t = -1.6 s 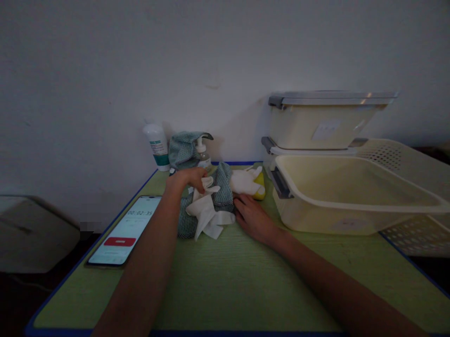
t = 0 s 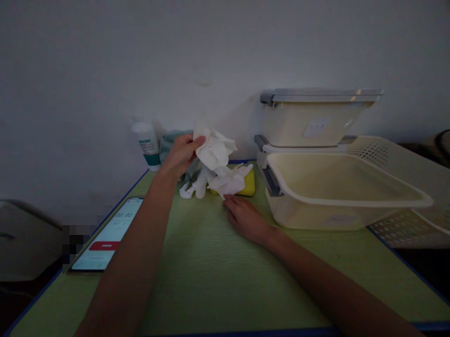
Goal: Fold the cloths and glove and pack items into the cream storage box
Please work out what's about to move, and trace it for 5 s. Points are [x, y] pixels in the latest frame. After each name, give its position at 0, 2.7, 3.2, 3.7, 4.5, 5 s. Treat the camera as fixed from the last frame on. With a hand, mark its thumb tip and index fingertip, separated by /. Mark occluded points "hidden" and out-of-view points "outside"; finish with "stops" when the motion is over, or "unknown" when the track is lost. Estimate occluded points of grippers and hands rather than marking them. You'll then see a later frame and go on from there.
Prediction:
white cotton glove: [229, 182] hidden [230, 189] [231, 238] [219, 223] [216, 225]
yellow and green sponge: [247, 184] [247, 184] [247, 184] [247, 184] [247, 184] [246, 194]
crumpled white tissue: [214, 150] hidden [205, 167] stops
right hand: [230, 212]/[222, 207] [228, 214]/[218, 192] [227, 209]/[223, 189] [223, 212]/[222, 200] [231, 213]/[227, 224] [225, 226]/[223, 236]

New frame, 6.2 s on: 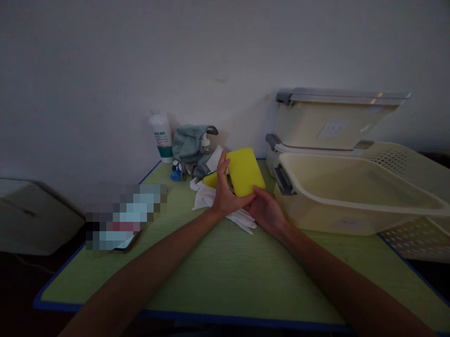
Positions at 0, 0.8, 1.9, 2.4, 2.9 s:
yellow and green sponge: [245, 172] [245, 174] [249, 171] [243, 191] [255, 195]
left hand: [257, 191]/[231, 157] [253, 196]/[252, 178] [234, 180]/[244, 178] [237, 173]/[245, 175] [249, 187]/[248, 179]
right hand: [251, 187]/[247, 183] [249, 193]/[252, 170] [245, 189]/[261, 182] [251, 192]/[252, 180] [258, 188]/[259, 174]

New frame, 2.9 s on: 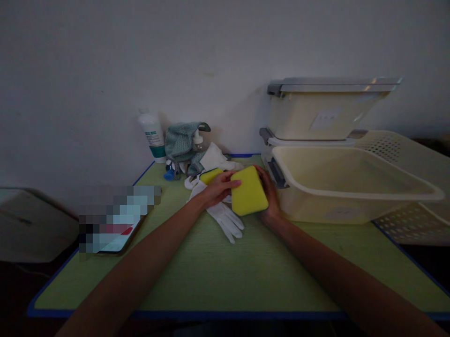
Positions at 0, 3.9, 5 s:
yellow and green sponge: [248, 190] [332, 187] [332, 187]
left hand: [243, 182]/[242, 174] [374, 174]/[398, 174] [234, 195]/[231, 196]

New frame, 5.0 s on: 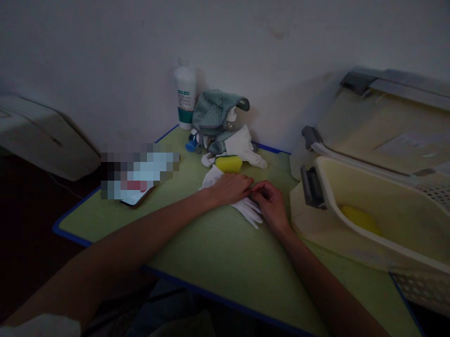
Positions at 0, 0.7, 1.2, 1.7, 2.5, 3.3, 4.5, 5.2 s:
white cotton glove: [238, 201] [233, 205] [243, 205] [246, 204] [255, 209] [248, 213] [244, 243] [246, 230]
yellow and green sponge: [229, 165] [229, 165] [229, 165] [229, 165] [229, 165] [229, 165] [229, 165] [266, 173]
left hand: [251, 189]/[246, 188] [255, 177]/[238, 184] [244, 203]/[243, 193] [248, 183]/[250, 174] [254, 190]/[260, 184] [250, 196]/[254, 179] [256, 209]/[270, 198] [252, 170]/[251, 167]
right hand: [253, 193]/[253, 192] [244, 197]/[249, 187] [250, 199]/[253, 199] unknown

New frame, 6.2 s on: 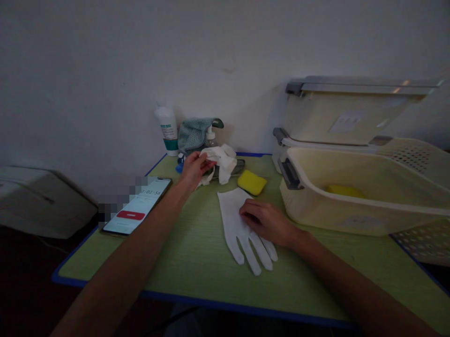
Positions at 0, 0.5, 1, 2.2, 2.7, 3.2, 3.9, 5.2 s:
white cotton glove: hidden hidden hidden hidden hidden [191, 147] [195, 148] [233, 187]
crumpled white tissue: [221, 160] [219, 152] [240, 168] [242, 167] [242, 167] [242, 167] hidden hidden
green knitted cloth: [195, 133] [195, 133] [195, 133] [194, 132] [207, 147] [219, 152] [234, 158] [234, 158]
left hand: [207, 154]/[205, 156] [200, 147]/[202, 145] [227, 170]/[231, 155] [198, 151]/[201, 145] [228, 156]/[240, 144] unknown
right hand: [245, 215]/[241, 220] [252, 205]/[244, 196] [249, 207]/[242, 203] stops

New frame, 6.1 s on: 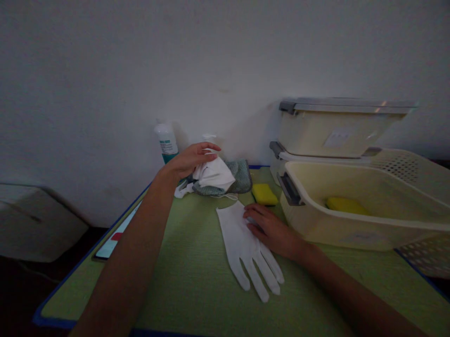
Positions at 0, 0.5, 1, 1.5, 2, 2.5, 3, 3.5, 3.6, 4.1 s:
white cotton glove: [214, 174] [231, 168] [259, 203] [249, 220] [248, 213] [245, 212] [244, 202] [239, 210] [239, 211] [240, 252]
left hand: [219, 158]/[220, 152] [227, 164]/[234, 142] [250, 196]/[251, 184] [232, 184]/[240, 199] unknown
right hand: [250, 224]/[242, 221] [246, 232]/[239, 227] [252, 209]/[246, 199] [255, 220]/[250, 206] [256, 208]/[258, 206] [260, 201]/[266, 216] [253, 209]/[255, 184] [253, 219]/[247, 195] [254, 220]/[246, 194] [258, 258]/[247, 254]

